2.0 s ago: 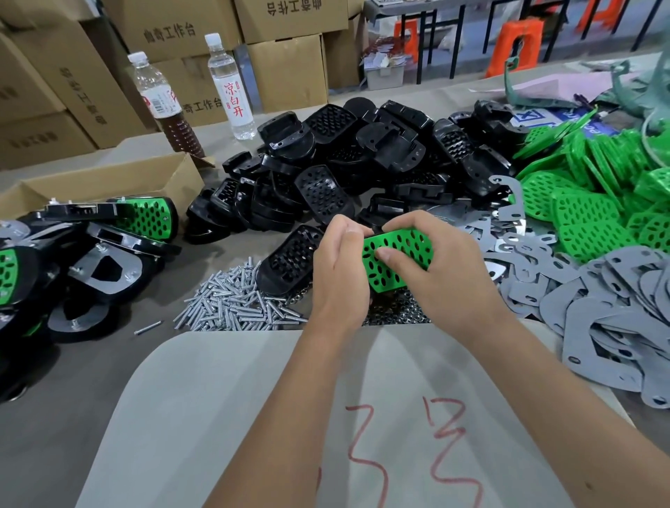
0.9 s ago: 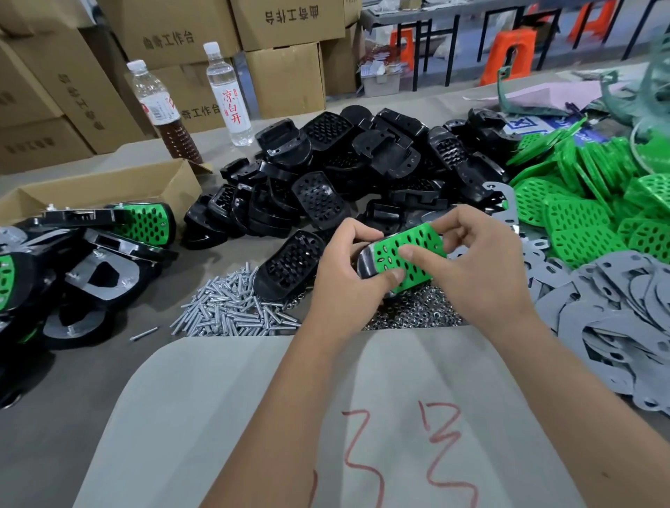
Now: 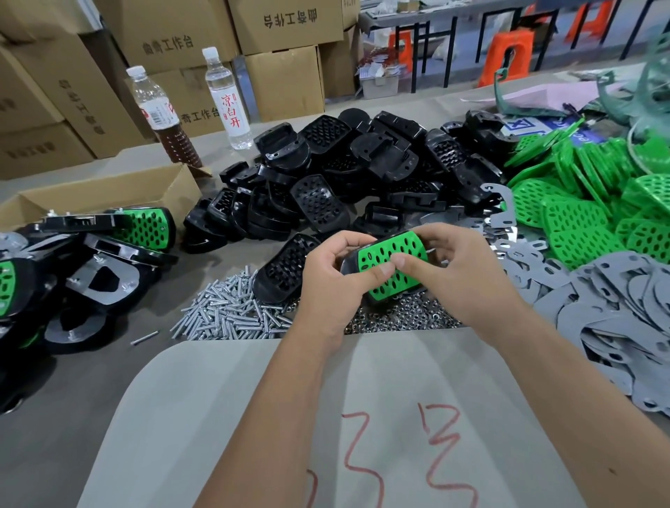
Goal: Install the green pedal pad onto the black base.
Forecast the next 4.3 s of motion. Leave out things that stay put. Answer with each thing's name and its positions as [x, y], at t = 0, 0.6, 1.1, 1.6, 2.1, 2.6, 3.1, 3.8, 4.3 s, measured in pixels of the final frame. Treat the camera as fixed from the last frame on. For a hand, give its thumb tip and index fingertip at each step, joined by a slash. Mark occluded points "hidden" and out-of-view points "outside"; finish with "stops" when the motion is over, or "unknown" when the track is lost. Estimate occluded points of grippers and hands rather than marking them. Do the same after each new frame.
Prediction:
green perforated pedal pad: [393, 264] [403, 264] [405, 264] [398, 261] [389, 248] [396, 245] [411, 250] [410, 238] [388, 219]
black pedal base: [354, 264] [365, 263] [369, 277] [367, 282] [348, 255] [352, 247] [372, 263] [366, 237] [348, 200]
left hand: [395, 268]/[379, 249] [403, 260]/[392, 245] [392, 254]/[392, 246] [394, 244]/[392, 244] [383, 239]/[378, 240] [365, 247]/[374, 242] [384, 267]/[390, 262] [381, 248]/[383, 245] [363, 227]/[370, 227]
right hand: [393, 256]/[398, 239] [414, 223]/[409, 239] [410, 220]/[411, 245] [419, 213]/[401, 253] [421, 228]/[402, 244] [426, 230]/[407, 243] [438, 230]/[413, 241] [442, 225]/[419, 240] [416, 233]/[401, 240]

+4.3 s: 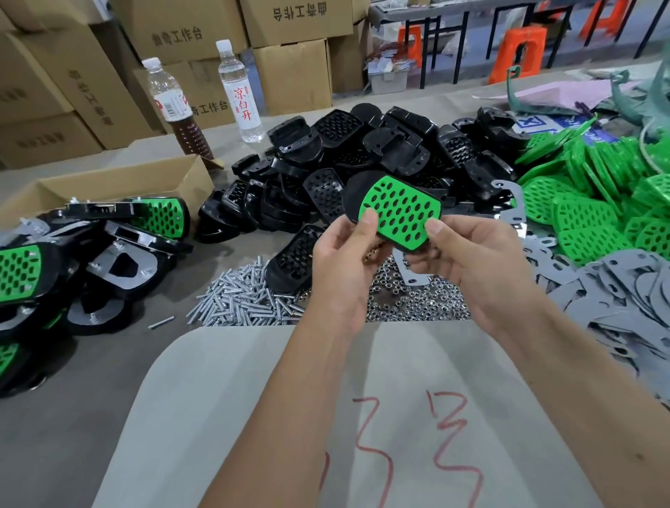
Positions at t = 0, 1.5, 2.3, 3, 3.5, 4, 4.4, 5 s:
green perforated pedal pad: [400, 212] [360, 236] [391, 265] [398, 267] [394, 257] [421, 270] [417, 266] [307, 204]
black pedal base: [361, 192] [345, 204] [384, 230] [384, 227] [383, 219] [403, 226] [401, 223] [278, 183]
left hand: [375, 219]/[382, 219] [347, 221]/[354, 221] [386, 244]/[394, 254] [388, 243]/[374, 266] [387, 238]/[388, 249] [415, 249]/[410, 263] [415, 246]/[411, 256] [296, 203]/[294, 197]
right hand: [427, 226]/[412, 232] [411, 228]/[405, 238] [413, 225]/[411, 233] [411, 239]/[415, 255] [431, 216]/[428, 213] [412, 222]/[413, 216] [408, 221]/[402, 225] [314, 299]/[338, 305]

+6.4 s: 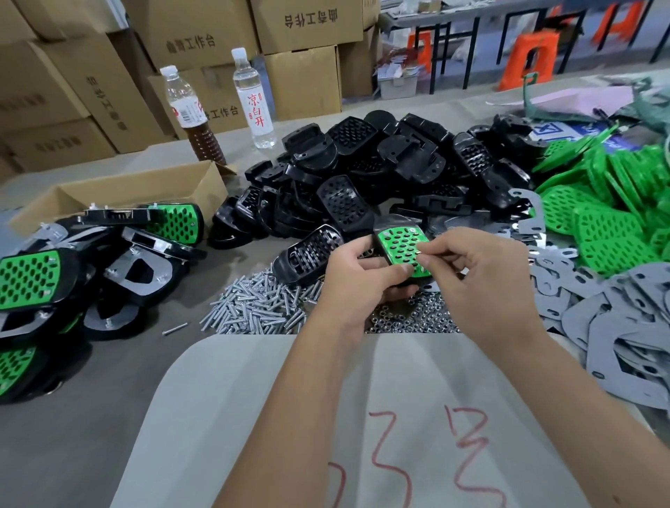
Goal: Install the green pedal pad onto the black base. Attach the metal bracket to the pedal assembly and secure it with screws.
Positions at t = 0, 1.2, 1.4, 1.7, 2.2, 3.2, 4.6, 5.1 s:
green perforated pedal pad: [404, 250] [399, 248] [395, 249] [398, 242] [405, 242] [415, 238] hidden hidden
black pedal base: [383, 241] [378, 225] [378, 222] [378, 213] [389, 209] [399, 204] [469, 263] [413, 259]
grey metal bracket: hidden hidden hidden hidden hidden hidden [597, 344] [429, 230]
silver screw: [411, 231] [403, 228] [401, 228] [399, 220] [408, 219] [418, 212] [447, 243] hidden
silver screw: [388, 237] [380, 235] [377, 235] [379, 227] [388, 224] [391, 221] [484, 238] hidden
left hand: [410, 272]/[406, 244] [403, 273]/[395, 240] [402, 274]/[389, 239] [401, 268]/[376, 230] [413, 268]/[386, 217] [411, 268]/[387, 226] [473, 261]/[486, 248] [419, 256]/[426, 243]
right hand: [424, 255]/[422, 251] [425, 256]/[424, 259] [424, 259]/[422, 266] [422, 252]/[432, 274] [432, 254]/[437, 268] [426, 255]/[434, 256] [611, 347]/[608, 315] [450, 250]/[451, 240]

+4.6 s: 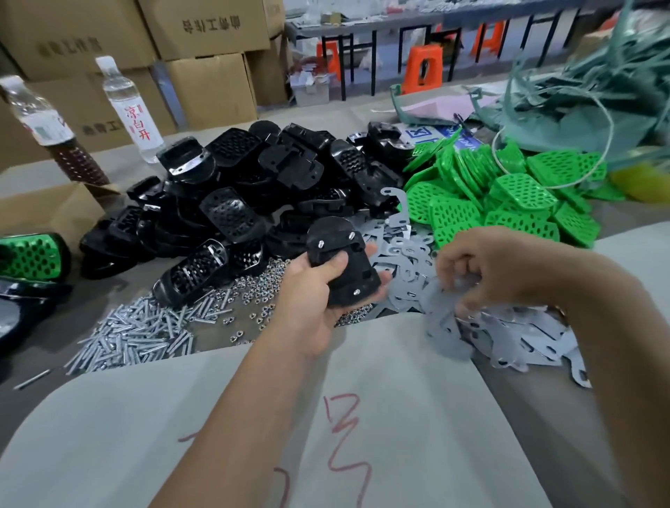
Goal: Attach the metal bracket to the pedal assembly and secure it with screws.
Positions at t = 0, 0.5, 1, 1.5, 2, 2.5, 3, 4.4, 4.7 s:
black pedal base: [341, 260] [295, 263] [281, 262] [281, 257] [285, 261] [287, 266] [284, 268] [281, 271] [288, 271]
grey metal bracket: [445, 314] [296, 235] [290, 249] [294, 254] [299, 255] [301, 256] [293, 256] stops
left hand: [344, 257]/[356, 244] [299, 260]/[306, 246] [282, 265]/[284, 243] [288, 268]/[292, 251] [303, 277]/[297, 248] [315, 288]/[309, 245] [299, 288]/[302, 244] [277, 277]/[287, 260] [286, 287]/[292, 261]
right hand: [456, 315]/[449, 288] [317, 251]/[316, 242] [312, 264]/[310, 259] [307, 277]/[314, 283] [311, 268]/[316, 285] [316, 269]/[326, 286] [298, 266]/[323, 283] [337, 212]/[328, 226] [336, 214]/[322, 226]

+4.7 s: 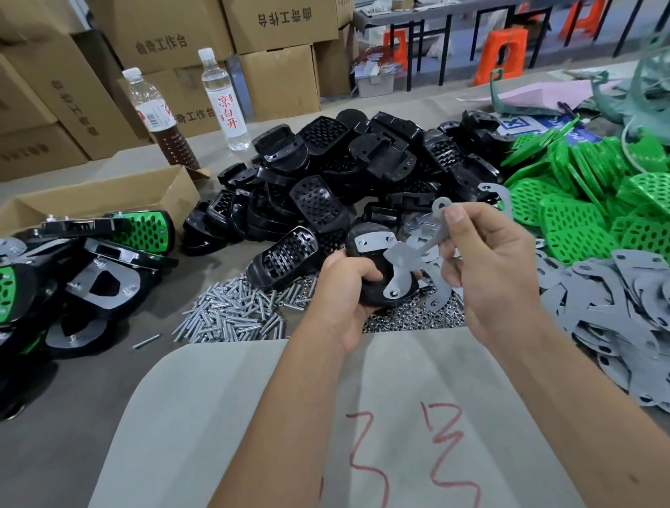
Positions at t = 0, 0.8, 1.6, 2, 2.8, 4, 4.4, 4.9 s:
black pedal base: [379, 265] [373, 252] [366, 250] [362, 252] [369, 250] [393, 267] stops
grey metal bracket: [383, 251] [369, 230] [380, 240] [376, 243] [383, 240] [408, 268] stops
grey metal bracket: [421, 239] [392, 239] [369, 261] [366, 263] [365, 260] [386, 284] stops
left hand: [378, 281]/[380, 254] [373, 259]/[374, 233] [365, 242]/[372, 234] [355, 241]/[362, 236] [358, 241]/[374, 236] [390, 260]/[401, 245] [383, 260]/[396, 249] [382, 259]/[393, 249]
right hand: [446, 208]/[432, 221] [420, 237]/[420, 224] [389, 265]/[418, 293] [392, 271]/[399, 295] [401, 257]/[405, 261] [409, 246]/[410, 244] [408, 250]/[405, 245] [411, 251]/[402, 245]

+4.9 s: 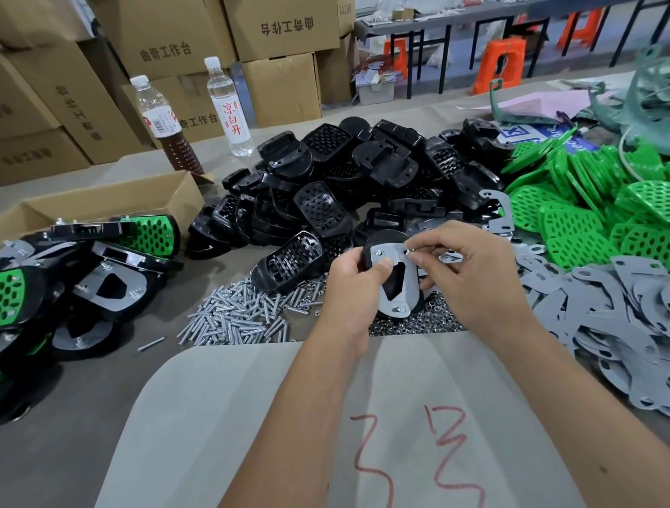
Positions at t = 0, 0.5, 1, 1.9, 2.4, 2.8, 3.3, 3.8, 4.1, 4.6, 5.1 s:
black pedal base: [393, 272] [393, 274] [392, 273] [394, 275] [391, 273] [355, 255] [379, 267] [393, 274] stops
grey metal bracket: [409, 274] [410, 277] [408, 274] [412, 275] [409, 272] [370, 253] [395, 267] [411, 276] stops
grey metal bracket: [387, 288] [388, 290] [387, 288] [389, 290] [386, 288] [356, 270] [374, 283] [386, 291] stops
left hand: [386, 264]/[396, 254] [386, 265]/[395, 254] [384, 263]/[395, 255] [388, 264]/[398, 256] [384, 263]/[395, 253] [348, 251]/[354, 244] [371, 260]/[382, 250] [388, 264]/[402, 253] stops
right hand: [414, 256]/[405, 250] [408, 259]/[410, 251] [415, 247]/[411, 241] [414, 249]/[406, 249] [421, 247]/[419, 246] [394, 325]/[398, 321] [409, 268]/[413, 258] [407, 257]/[410, 255] [409, 254]/[408, 245] [407, 258]/[406, 249] [407, 259]/[411, 254]

